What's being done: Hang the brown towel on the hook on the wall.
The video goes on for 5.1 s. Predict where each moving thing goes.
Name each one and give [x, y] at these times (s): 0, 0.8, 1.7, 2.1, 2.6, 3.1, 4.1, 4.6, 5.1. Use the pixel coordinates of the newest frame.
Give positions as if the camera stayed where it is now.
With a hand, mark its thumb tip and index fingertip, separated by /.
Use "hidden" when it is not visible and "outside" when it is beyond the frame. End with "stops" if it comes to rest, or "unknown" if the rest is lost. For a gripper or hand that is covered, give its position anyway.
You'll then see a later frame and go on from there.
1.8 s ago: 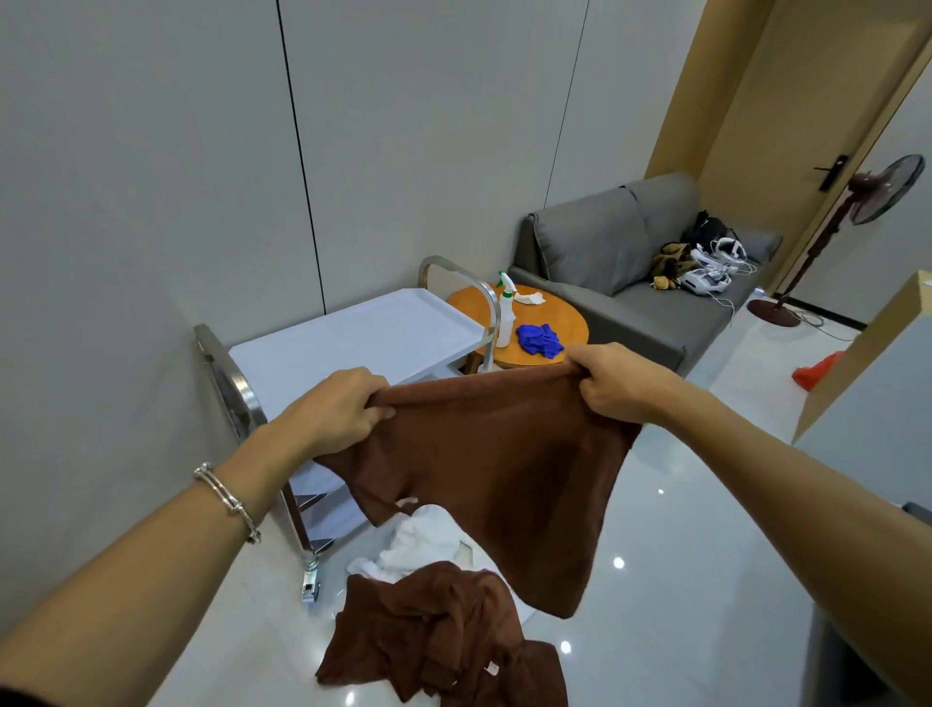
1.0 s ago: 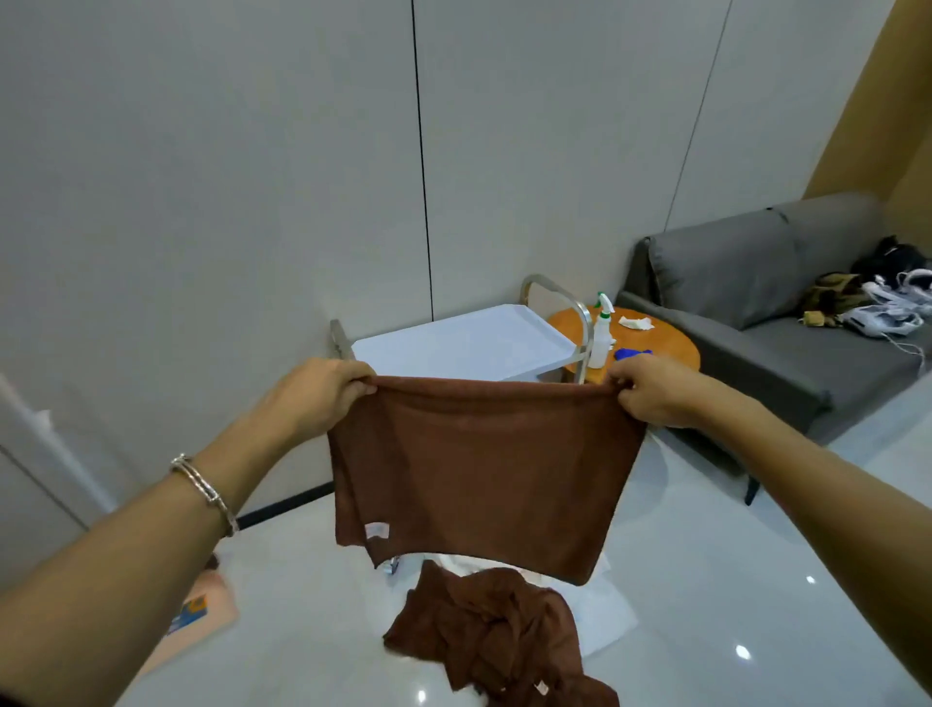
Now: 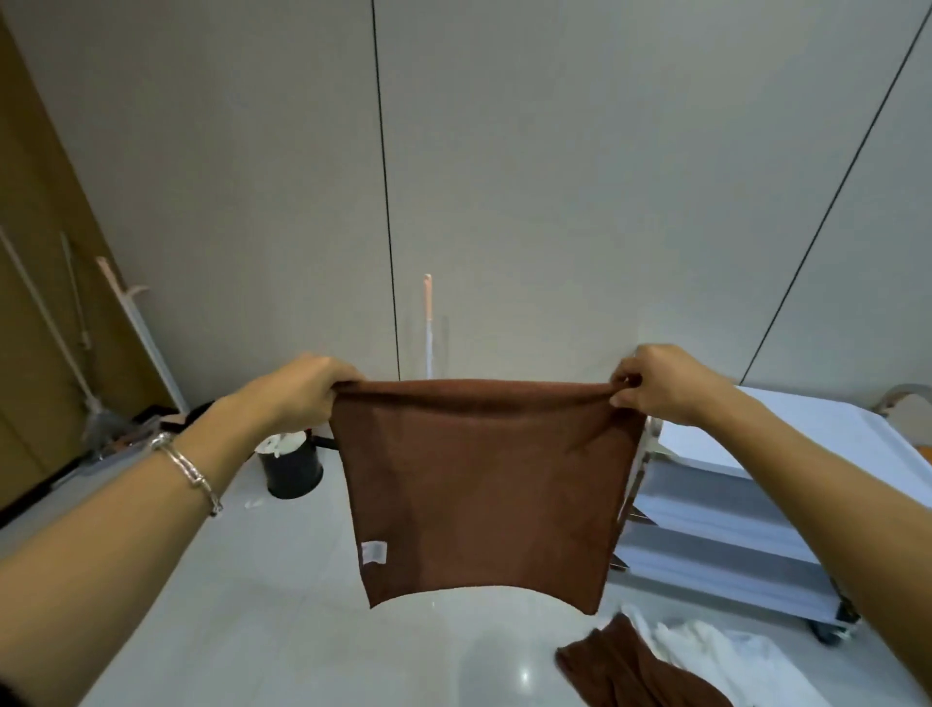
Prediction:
brown towel: [484, 488] [295, 473] [114, 467] [61, 501] outside outside outside outside outside
left hand: [342, 398]/[363, 403] [99, 377]/[114, 384] outside outside outside outside outside outside outside
right hand: [610, 392]/[613, 383] [356, 336]/[351, 347] [128, 302]/[142, 307] outside outside outside outside outside outside

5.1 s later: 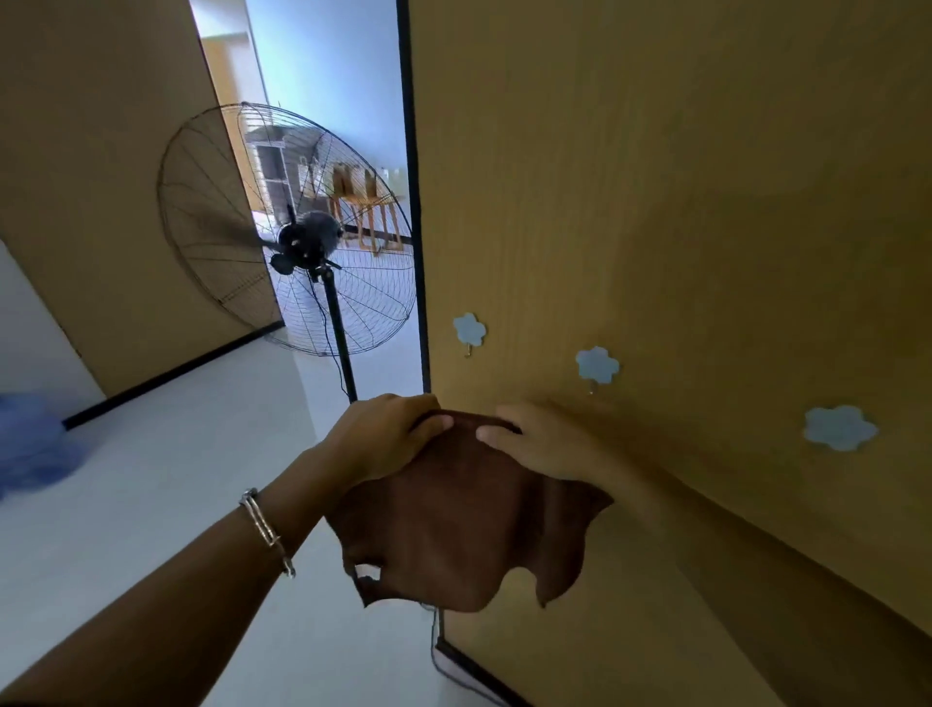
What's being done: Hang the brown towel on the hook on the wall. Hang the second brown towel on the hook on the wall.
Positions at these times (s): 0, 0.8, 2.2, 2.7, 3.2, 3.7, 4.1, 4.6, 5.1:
brown towel: [463, 513] [503, 477] [504, 516] [523, 489] [480, 457] [480, 457] hidden hidden hidden
left hand: [451, 411]/[442, 418] [453, 326]/[450, 336] [454, 363]/[466, 347] [449, 444]/[457, 422] [502, 609]/[515, 608] outside unknown
right hand: [477, 425]/[492, 450] [478, 348]/[474, 343] [461, 372]/[465, 348] [453, 449]/[463, 448] [513, 643]/[534, 628] outside unknown

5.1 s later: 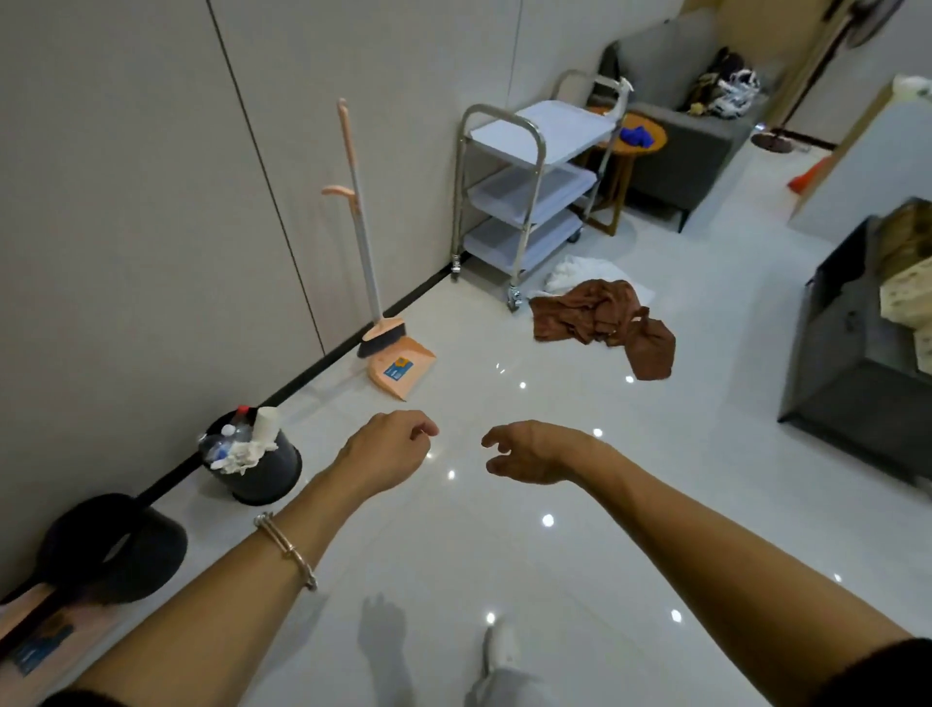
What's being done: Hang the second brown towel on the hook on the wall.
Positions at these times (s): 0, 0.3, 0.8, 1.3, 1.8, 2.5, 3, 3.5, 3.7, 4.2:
left hand: [422, 429]/[434, 425] [508, 366]/[518, 365] [609, 259]/[615, 264] [663, 231]/[667, 236] [677, 178]/[684, 186] [669, 150]/[673, 156] [697, 161]/[697, 167] [686, 180]/[685, 188] [677, 176]/[677, 184] [673, 192]/[675, 199]
right hand: [485, 462]/[481, 439] [545, 388]/[540, 369] [645, 284]/[635, 273] [699, 260]/[692, 254] [713, 200]/[707, 204] [698, 171]/[692, 178] [727, 182]/[720, 188] [719, 200]/[713, 207] [711, 192]/[704, 199] [710, 210]/[704, 217]

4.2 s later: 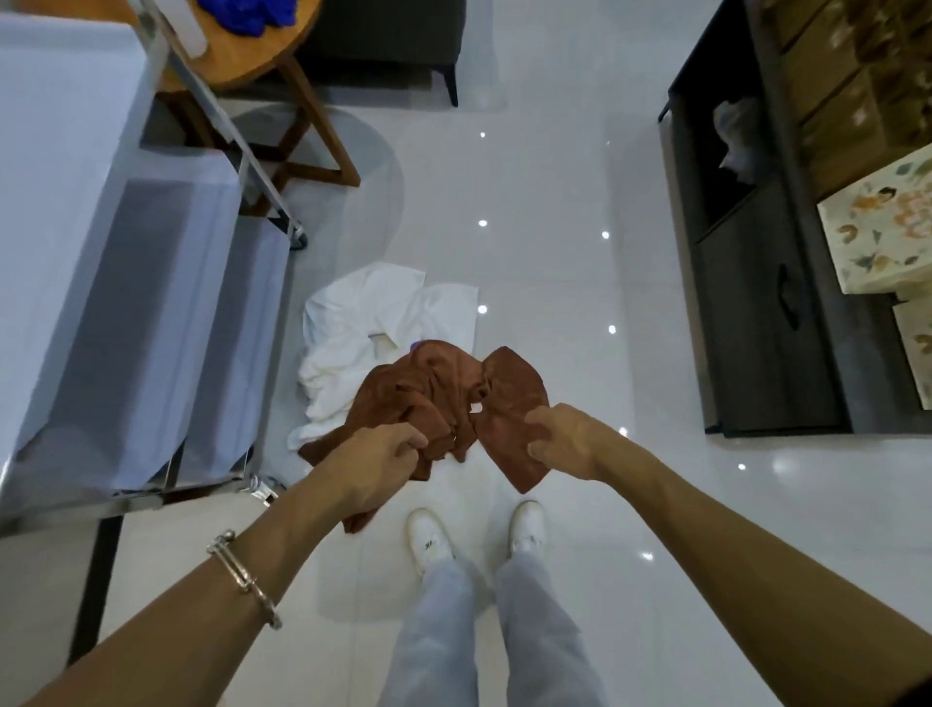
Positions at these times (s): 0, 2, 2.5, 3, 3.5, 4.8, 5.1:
brown towel: [511, 415] [510, 432] [480, 356] [420, 202] [377, 274] [222, 398] [254, 455]
left hand: [412, 443]/[429, 436] [443, 440]/[448, 437] [475, 360]/[466, 316] outside/[412, 9] unknown
right hand: [533, 438]/[525, 430] [488, 406]/[489, 404] [505, 321]/[495, 323] outside outside unknown

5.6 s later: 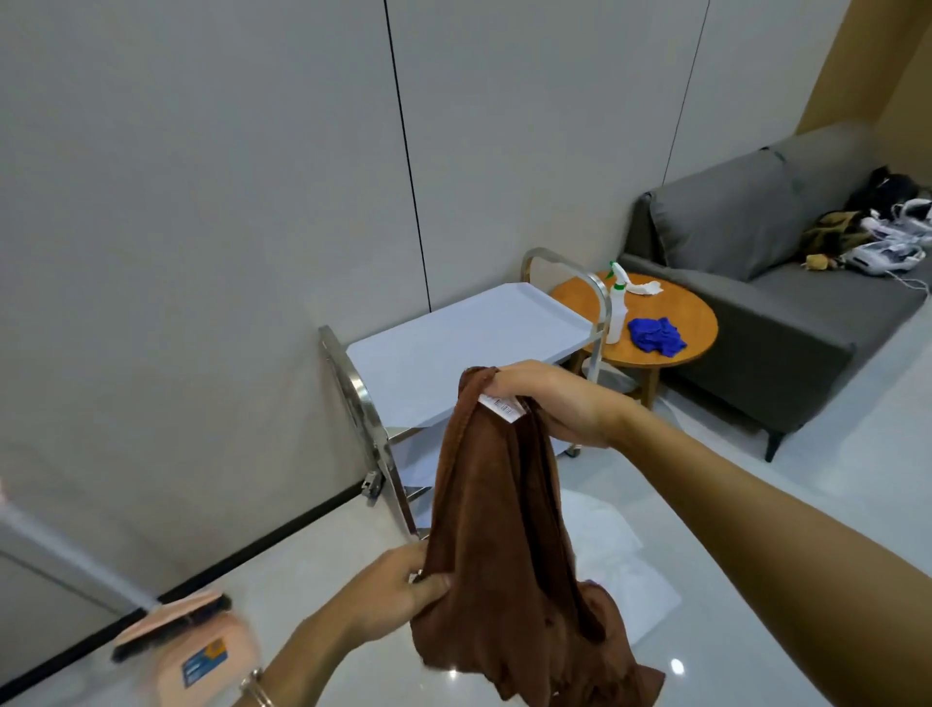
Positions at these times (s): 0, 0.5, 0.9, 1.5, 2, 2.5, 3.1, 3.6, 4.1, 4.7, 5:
brown towel: [492, 532] [339, 530] [204, 537] outside outside outside hidden hidden hidden hidden hidden
left hand: [461, 565]/[476, 557] [345, 565]/[357, 534] [197, 597]/[208, 596] outside outside outside unknown
right hand: [480, 392]/[467, 411] [310, 403]/[299, 422] [144, 425]/[168, 439] [58, 439]/[75, 456] outside outside outside unknown

